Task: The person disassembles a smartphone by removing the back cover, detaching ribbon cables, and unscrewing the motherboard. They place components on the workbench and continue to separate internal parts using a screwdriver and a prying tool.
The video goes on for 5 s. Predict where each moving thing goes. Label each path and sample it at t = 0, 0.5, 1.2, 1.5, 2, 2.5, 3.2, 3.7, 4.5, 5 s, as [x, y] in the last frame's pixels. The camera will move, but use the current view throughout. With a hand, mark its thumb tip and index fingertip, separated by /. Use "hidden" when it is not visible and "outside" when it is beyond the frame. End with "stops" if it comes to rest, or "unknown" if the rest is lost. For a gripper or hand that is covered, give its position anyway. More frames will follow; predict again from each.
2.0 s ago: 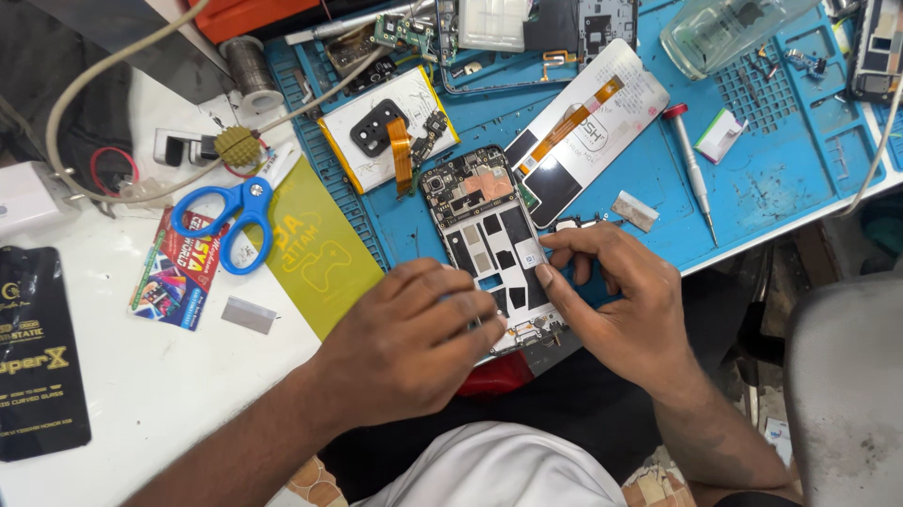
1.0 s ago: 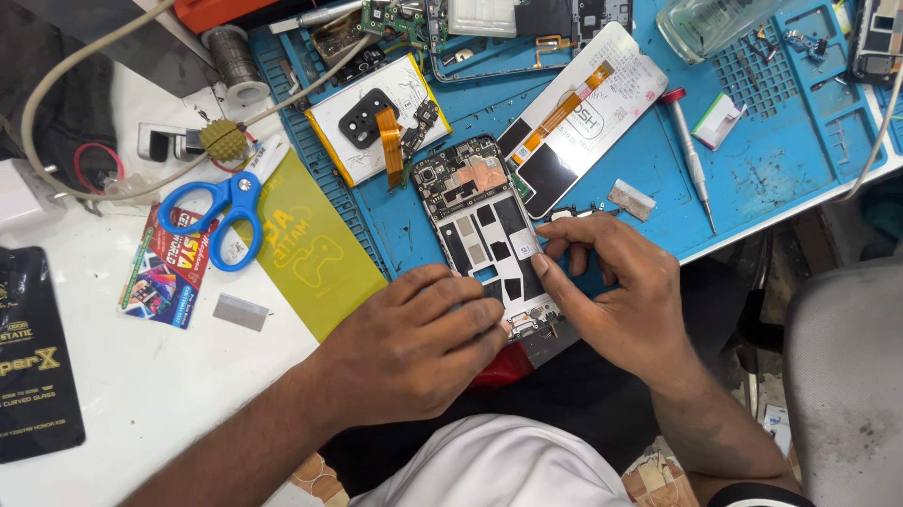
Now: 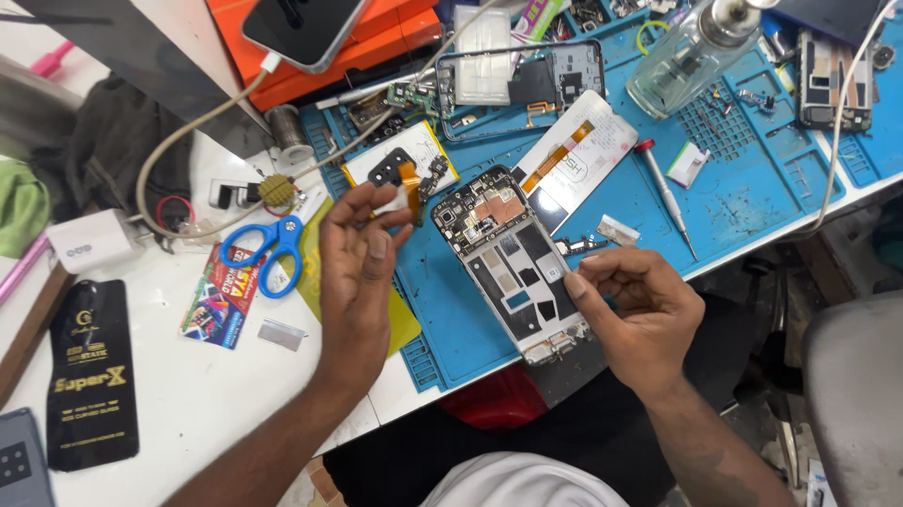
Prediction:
smartphone chassis: [512, 266] [453, 300] [463, 329] [462, 331] [460, 326] [448, 328] [427, 342] [446, 343] [455, 341] [458, 342]
silver screwdriver with red cap: [665, 194] [665, 194] [665, 194] [665, 194] [665, 194] [665, 194] [653, 186] [700, 186] [570, 259] [558, 263]
motherboard with copper foil: [481, 207] [420, 236] [446, 257] [445, 255] [443, 251] [434, 253] [422, 267] [444, 269] [453, 269] [456, 269]
orange ribbon cable with small circuit board: [411, 183] [472, 195] [462, 207] stops
left hand: [382, 236]/[377, 189] [308, 265]/[444, 197] [356, 244]/[468, 191] [355, 244]/[470, 191] [350, 234]/[466, 190] [354, 234]/[466, 194] [442, 275]/[463, 233] [456, 278]/[484, 237] [467, 279]/[492, 237] [473, 279]/[497, 238]
right hand: [574, 280]/[587, 261] [522, 310]/[525, 294] [462, 302]/[439, 222] [467, 294]/[445, 221] [459, 284]/[443, 218] [493, 259]/[485, 194] [658, 205]/[675, 194] [654, 197]/[731, 131] [538, 263]/[607, 217] [527, 266]/[578, 243]

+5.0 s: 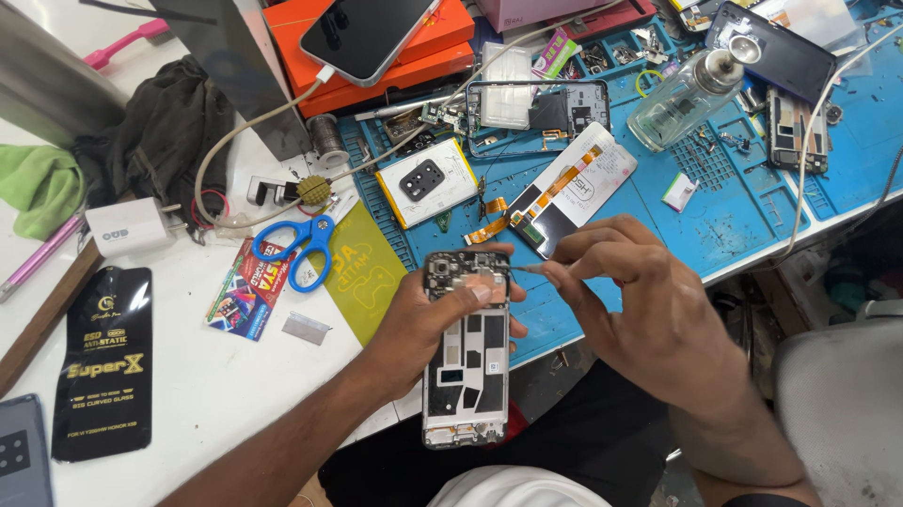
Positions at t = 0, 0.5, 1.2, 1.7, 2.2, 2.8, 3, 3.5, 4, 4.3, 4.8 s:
silver screwdriver with red cap: [576, 268] [563, 261] [566, 258] [577, 238] [576, 253] [618, 233] [591, 245] [593, 249] [586, 250] [577, 262] [577, 261]
right hand: [541, 274]/[595, 250] [542, 269]/[586, 247] [542, 271]/[575, 242] [557, 265]/[595, 221] [555, 269]/[601, 238] [589, 251]/[630, 212] [579, 258]/[615, 219] [574, 263]/[608, 225] [570, 264]/[602, 225] [549, 271]/[586, 239] [561, 268]/[595, 238]

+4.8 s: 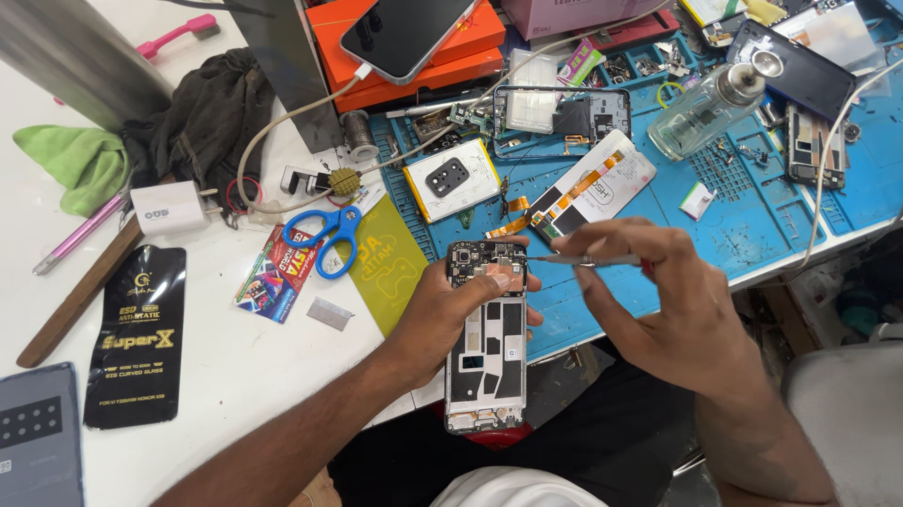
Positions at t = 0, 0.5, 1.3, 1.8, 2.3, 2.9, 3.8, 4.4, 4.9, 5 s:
smartphone chassis: [487, 338] [485, 336] [459, 307] [455, 304] [459, 311] [466, 327] [473, 325] stops
silver screwdriver with red cap: [595, 261] [633, 231] [572, 236] [567, 247] [622, 237] [534, 248] [532, 257] [564, 270] [569, 279] [569, 280]
motherboard with copper foil: [487, 268] [482, 266] [441, 244] [433, 243] [443, 245] [469, 258] stops
left hand: [506, 276]/[518, 248] [501, 276]/[515, 248] [456, 249]/[477, 235] [447, 248]/[471, 228] [449, 240]/[486, 247] [421, 225]/[502, 266] [415, 220]/[509, 246] [411, 217]/[504, 226] stops
right hand: [577, 269]/[613, 240] [605, 243]/[649, 205] [558, 241]/[587, 208] [553, 258]/[579, 222] [602, 240]/[646, 193] [487, 299]/[485, 221] [495, 292]/[495, 218] [501, 286]/[497, 261] [495, 284]/[500, 268] [496, 285]/[501, 268]

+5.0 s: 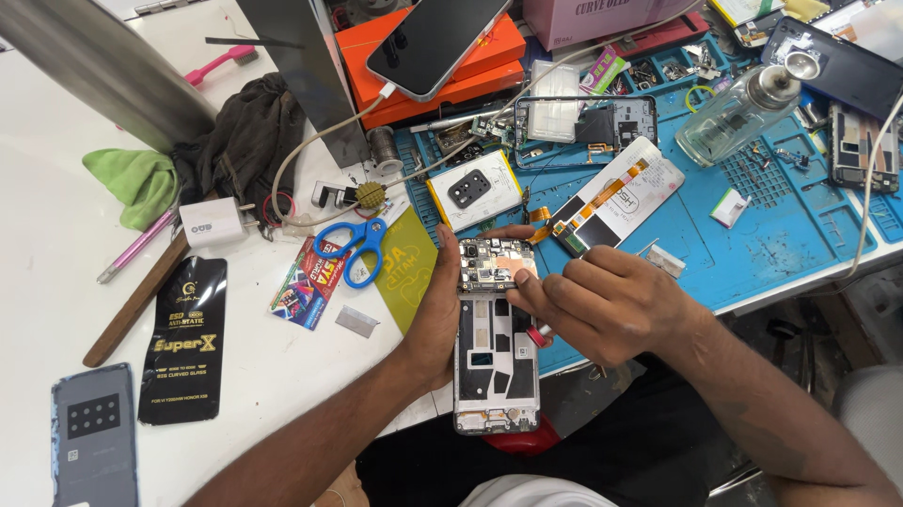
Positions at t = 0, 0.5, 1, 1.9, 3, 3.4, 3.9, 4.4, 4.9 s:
smartphone chassis: [497, 335] [504, 328] [501, 317] [495, 326] [493, 323] [493, 323] [496, 324] [495, 327] [498, 346]
silver screwdriver with red cap: [593, 289] [588, 274] [574, 250] [604, 267] [593, 253] [596, 253] [595, 254] [602, 263] [615, 300]
motherboard with copper foil: [497, 263] [495, 246] [488, 232] [496, 244] [495, 232] [497, 232] [498, 234] [499, 238] [502, 268]
left hand: [435, 230]/[529, 234] [436, 217]/[533, 226] [415, 212]/[525, 219] [437, 215]/[534, 217] [452, 220]/[538, 220] [452, 220]/[538, 220] [455, 223]/[537, 233] [457, 222]/[537, 222] [442, 245]/[529, 228]
right hand: [519, 293]/[523, 277] [527, 272]/[533, 251] [521, 253]/[523, 230] [524, 270]/[532, 249] [526, 243]/[543, 230] [527, 243]/[544, 228] [527, 247]/[538, 228] [524, 263]/[534, 243] [527, 296]/[528, 271]

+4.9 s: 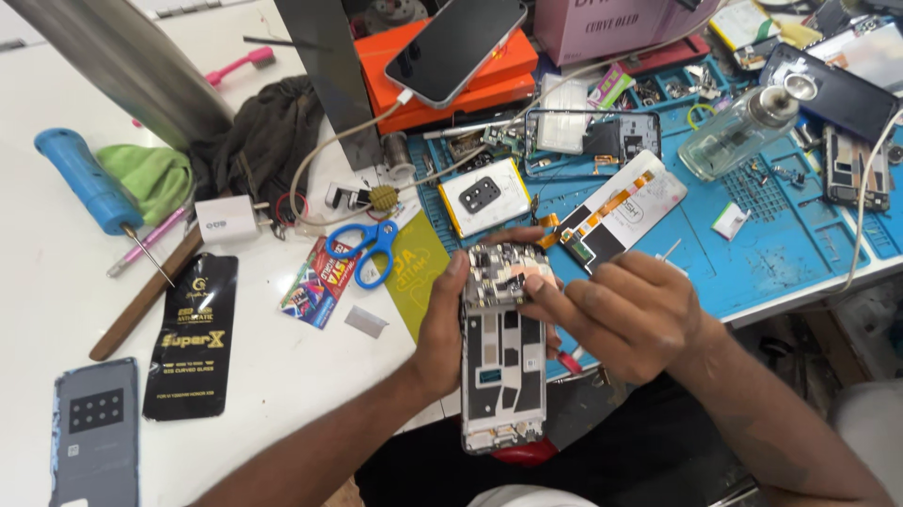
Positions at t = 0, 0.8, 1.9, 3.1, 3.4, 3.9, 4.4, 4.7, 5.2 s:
smartphone chassis: [504, 351] [503, 356] [499, 355] [532, 339] [527, 336] [529, 325] [546, 315] stops
silver screwdriver with red cap: [621, 307] [605, 333] [599, 343] [626, 314] [623, 316] [613, 352] [570, 303] [562, 297] [554, 295]
motherboard with copper foil: [509, 273] [511, 282] [508, 287] [553, 255] [531, 258] [518, 249] [523, 240] stops
left hand: [451, 249]/[536, 236] [451, 253]/[536, 242] [448, 255]/[527, 249] [489, 234]/[564, 234] [484, 230]/[547, 229] [470, 224]/[530, 224] stops
right hand: [533, 302]/[536, 277] [541, 315]/[527, 305] [530, 325]/[526, 323] [564, 283]/[576, 273] [557, 306]/[569, 270] [595, 361]/[563, 303] [527, 291]/[539, 271] [532, 282]/[534, 261] [524, 283]/[530, 261]

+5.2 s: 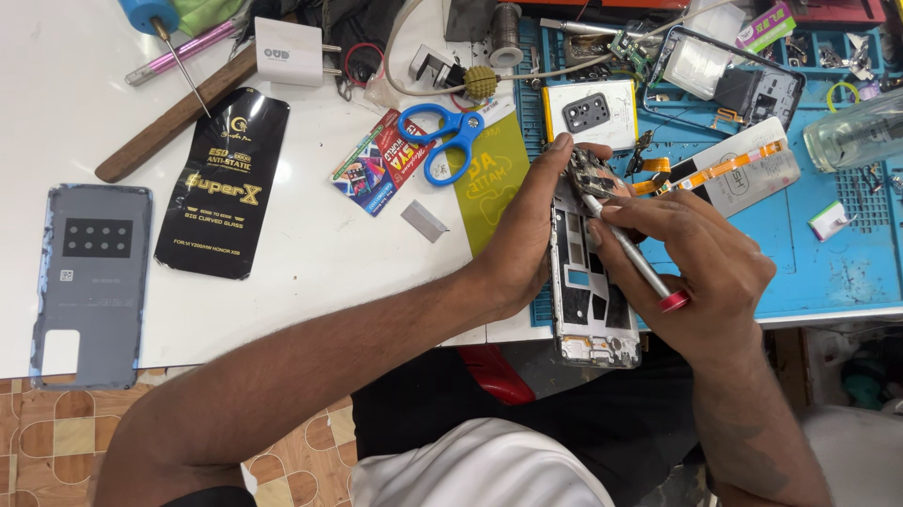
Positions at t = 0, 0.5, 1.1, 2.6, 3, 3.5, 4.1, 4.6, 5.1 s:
smartphone chassis: [588, 266] [578, 261] [573, 256] [568, 255] [569, 255] [568, 253] [575, 251] [581, 251] [572, 260]
silver screwdriver with red cap: [626, 246] [603, 240] [601, 236] [606, 235] [608, 235] [610, 235] [617, 228] [629, 217] [612, 245]
motherboard with copper foil: [595, 177] [593, 172] [588, 166] [589, 164] [592, 165] [595, 165] [599, 159] [608, 129] [593, 147]
left hand: [553, 143]/[611, 158] [549, 137]/[604, 152] [538, 136]/[608, 142] [536, 139]/[612, 137] [539, 137]/[614, 135] [542, 139]/[615, 135] [549, 134]/[625, 128] [546, 138]/[608, 133] [549, 140]/[609, 164]
right hand: [593, 226]/[615, 203] [578, 222]/[595, 209] [581, 217]/[597, 210] [585, 210]/[603, 210] [588, 208]/[605, 211] [589, 208]/[608, 214] [599, 208]/[619, 214] [614, 192]/[633, 201] [592, 227]/[616, 227]

